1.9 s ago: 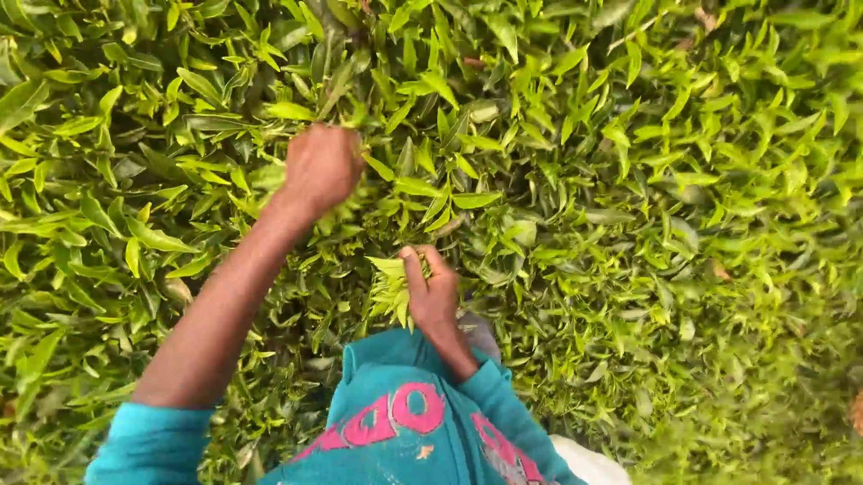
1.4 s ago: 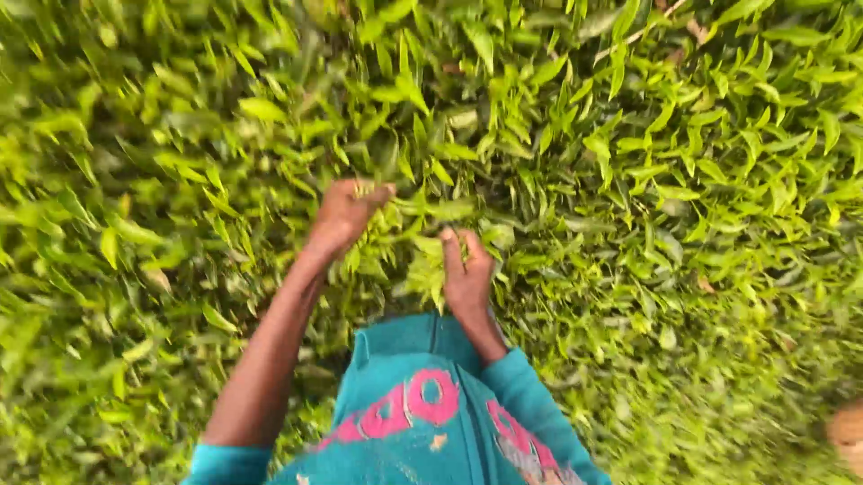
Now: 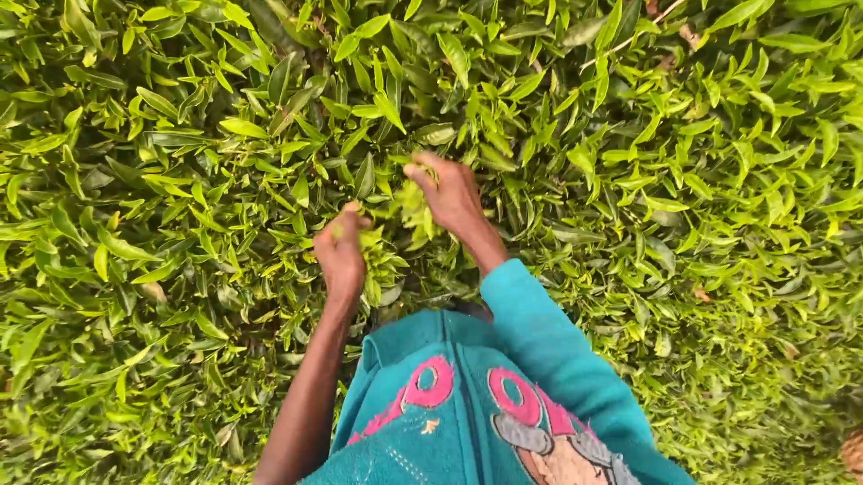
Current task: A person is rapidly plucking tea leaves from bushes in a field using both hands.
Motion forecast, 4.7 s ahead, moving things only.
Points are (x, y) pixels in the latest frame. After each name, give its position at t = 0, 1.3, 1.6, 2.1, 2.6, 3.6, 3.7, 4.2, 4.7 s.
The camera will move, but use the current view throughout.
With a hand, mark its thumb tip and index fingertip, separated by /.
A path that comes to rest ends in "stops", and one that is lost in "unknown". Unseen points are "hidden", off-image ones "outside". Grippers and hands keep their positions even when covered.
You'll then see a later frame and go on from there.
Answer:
bunch of plucked tea leaves: (378, 259) (308, 178) (312, 173) (324, 175) (271, 125) (232, 87) (215, 83) outside (259, 27)
bunch of plucked tea leaves: (415, 209) (388, 177) (360, 173) (387, 132) (353, 144) (280, 52) (279, 69) outside (351, 46)
left hand: (350, 213)/(364, 231) (340, 150)/(336, 158) (334, 131)/(339, 153) (338, 130)/(354, 150) (278, 64)/(286, 91) (186, 21)/(221, 46) (167, 15)/(204, 52) outside outside
right hand: (410, 179)/(409, 161) (397, 124)/(390, 136) (362, 124)/(362, 145) (415, 99)/(407, 112) (355, 100)/(355, 109) outside (283, 3)/(286, 28) outside outside

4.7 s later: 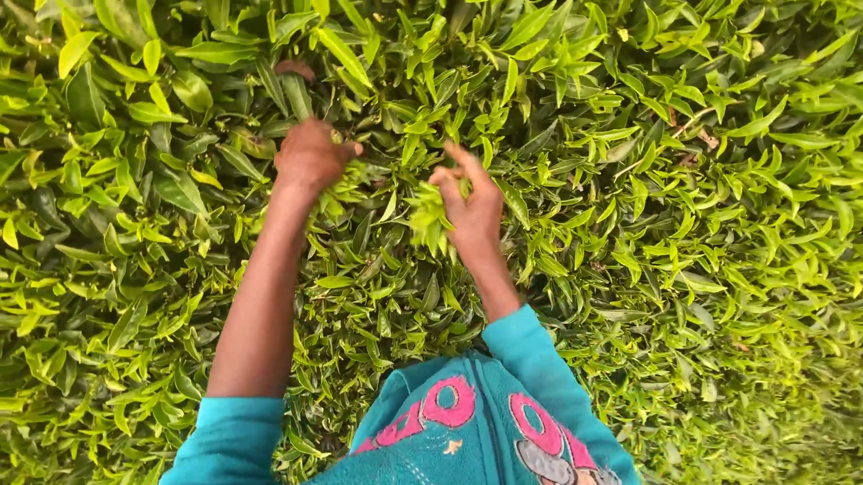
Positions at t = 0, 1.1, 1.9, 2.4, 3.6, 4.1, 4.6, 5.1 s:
bunch of plucked tea leaves: (337, 189) (374, 257) (431, 253) (461, 251) (484, 274) (550, 318) (577, 297) (594, 282)
bunch of plucked tea leaves: (431, 216) (459, 149) (514, 337) (560, 272) (532, 342) (569, 267) (553, 346) (603, 318)
left hand: (356, 148)/(342, 152) (430, 206)/(426, 165) (483, 139)/(488, 137) (494, 195)/(484, 221) (528, 241)/(497, 247) (565, 264)/(561, 276) (596, 247)/(603, 242) (621, 245)/(613, 251)
right hand: (440, 177)/(439, 145) (496, 107)/(474, 126) (524, 297)/(512, 300) (590, 231)/(561, 244) (540, 310)/(534, 306) (623, 235)/(572, 242) (569, 311)/(563, 305) (623, 290)/(620, 274)

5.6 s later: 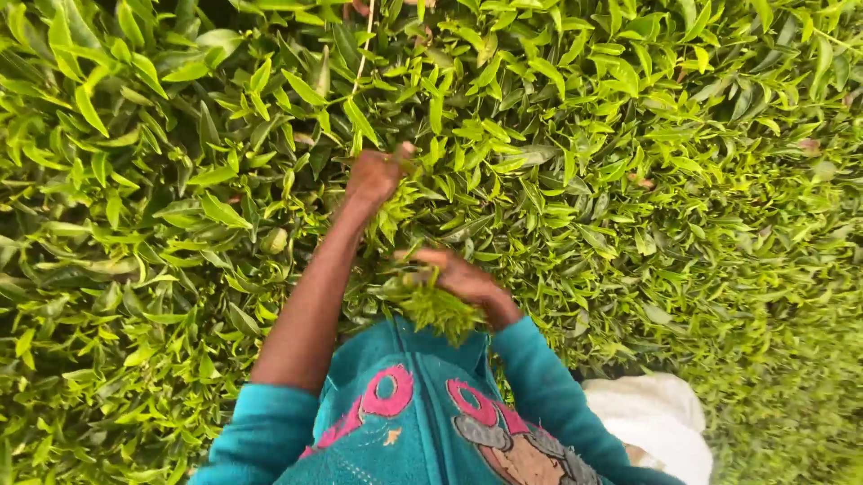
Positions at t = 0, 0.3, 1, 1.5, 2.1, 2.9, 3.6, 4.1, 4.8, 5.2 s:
bunch of plucked tea leaves: (394, 209) (398, 218) (402, 216) (384, 200) (402, 188) (395, 152) (400, 134) (391, 195) (433, 131) (434, 141)
bunch of plucked tea leaves: (440, 307) (452, 223) (439, 231) (421, 235) (445, 204) (468, 177) (444, 137) (452, 168) (498, 178) (484, 185)
left hand: (400, 157)/(399, 177) (399, 167)/(404, 177) (428, 164)/(425, 171) (381, 148)/(389, 150) (446, 149)/(438, 150) (429, 80)/(414, 123) (432, 95)/(423, 79) (406, 140)/(405, 171) (470, 85)/(462, 93) (483, 107)/(456, 115)
right hand: (422, 272)/(398, 254) (468, 190)/(463, 191) (457, 195)/(450, 207) (439, 188)/(431, 188) (478, 172)/(467, 170) (520, 145)/(482, 156) (475, 120)/(464, 118) (488, 150)/(499, 135) (533, 166)/(532, 161) (522, 172)/(502, 173)

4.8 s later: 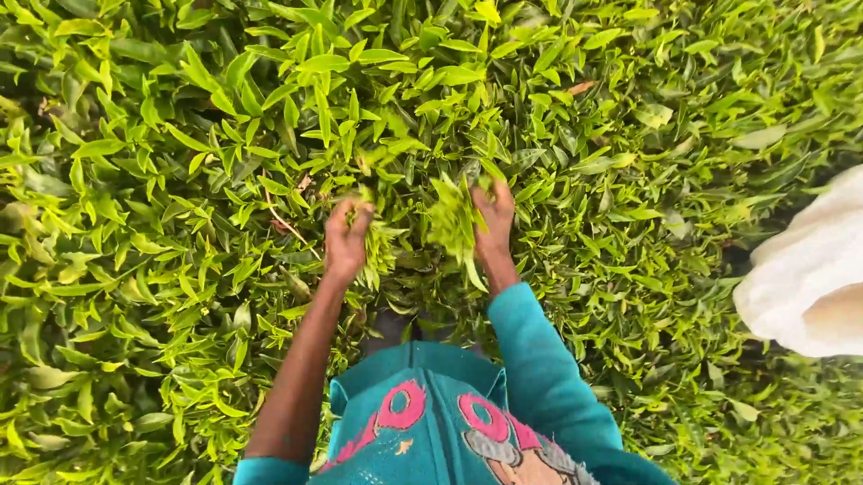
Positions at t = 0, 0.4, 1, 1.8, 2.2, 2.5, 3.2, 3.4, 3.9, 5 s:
bunch of plucked tea leaves: (378, 249) (393, 242) (406, 212) (407, 208) (426, 136) (431, 152) (484, 122) (480, 157) (512, 97) (461, 68)
bunch of plucked tea leaves: (454, 222) (455, 230) (472, 230) (450, 174) (481, 233) (484, 233) (513, 217) (547, 135) (542, 119) (484, 68)
left hand: (368, 201)/(372, 205) (398, 189)/(392, 206) (383, 149)/(401, 168) (370, 164)/(396, 158) (417, 92)/(426, 103) (421, 80)/(419, 112) (503, 79)/(492, 94) (491, 104)/(488, 120) (538, 33)/(523, 67) (439, 18)/(453, 9)
right hand: (469, 189)/(468, 183) (472, 192)/(461, 206) (495, 189)/(479, 196) (466, 125)/(450, 147) (490, 187)/(487, 207) (496, 185)/(490, 204) (533, 165)/(519, 179) (575, 95)/(553, 114) (567, 81)/(557, 77) (509, 23)/(500, 41)

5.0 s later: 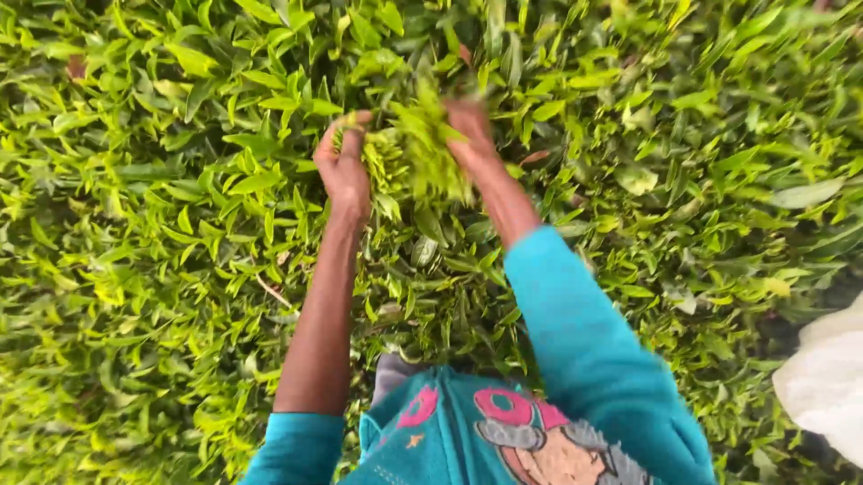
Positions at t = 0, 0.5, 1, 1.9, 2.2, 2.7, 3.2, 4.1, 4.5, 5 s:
bunch of plucked tea leaves: (384, 164) (407, 131) (440, 279) (482, 247) (447, 322) (452, 334) (440, 354) (417, 236) (403, 347) (395, 268)
bunch of plucked tea leaves: (430, 145) (521, 144) (538, 145) (517, 235) (510, 240) (501, 178) (499, 176) (491, 295) (458, 299) (430, 248)
left hand: (356, 123)/(366, 114) (389, 81)/(404, 86) (426, 231)/(436, 232) (485, 198)/(489, 202) (466, 276)/(463, 262) (447, 280)/(458, 281) (439, 296)/(449, 292) (414, 202)/(391, 162) (404, 279)/(427, 272) (382, 251)/(379, 214)
right hand: (451, 100)/(445, 117) (560, 123)/(550, 127) (569, 108)/(580, 88) (529, 199)/(531, 172) (520, 214)/(510, 214) (503, 139)/(503, 123) (513, 138)/(515, 146) (494, 254)/(485, 264) (458, 257)/(454, 233) (422, 207)/(427, 204)

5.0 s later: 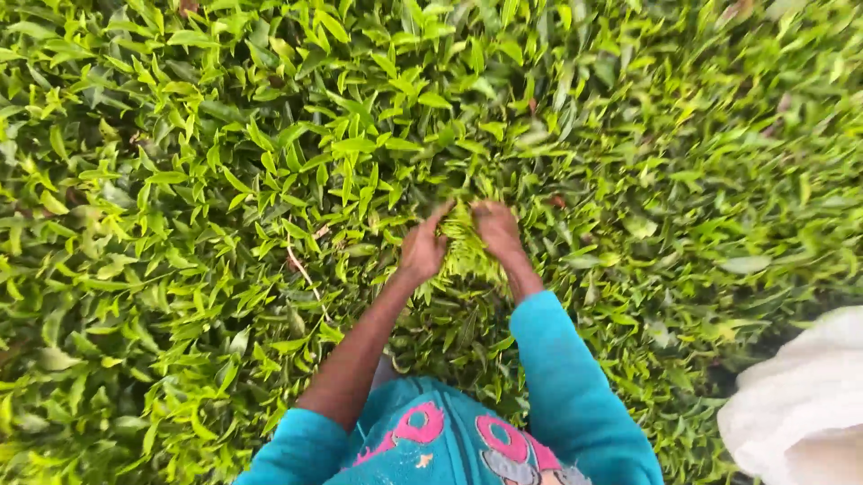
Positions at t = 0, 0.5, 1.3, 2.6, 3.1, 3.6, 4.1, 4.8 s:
bunch of plucked tea leaves: (450, 256) (391, 315) (403, 181) (324, 241) (328, 216) (358, 187) (325, 243) (358, 257)
bunch of plucked tea leaves: (473, 249) (474, 236) (442, 280) (393, 180) (364, 190) (401, 258) (375, 263) (442, 307)
left hand: (442, 237)/(447, 205) (400, 275)/(408, 278) (383, 149)/(395, 158) (300, 202)/(307, 201) (305, 168)/(317, 180) (340, 124)/(365, 142) (289, 200)/(309, 215) (342, 198)/(356, 232)
right hand: (479, 209)/(477, 211) (498, 196)/(486, 192) (476, 229)/(481, 247) (396, 138)/(389, 139) (346, 144)/(360, 167) (415, 233)/(406, 222) (375, 217)/(381, 202) (447, 249)/(444, 254)

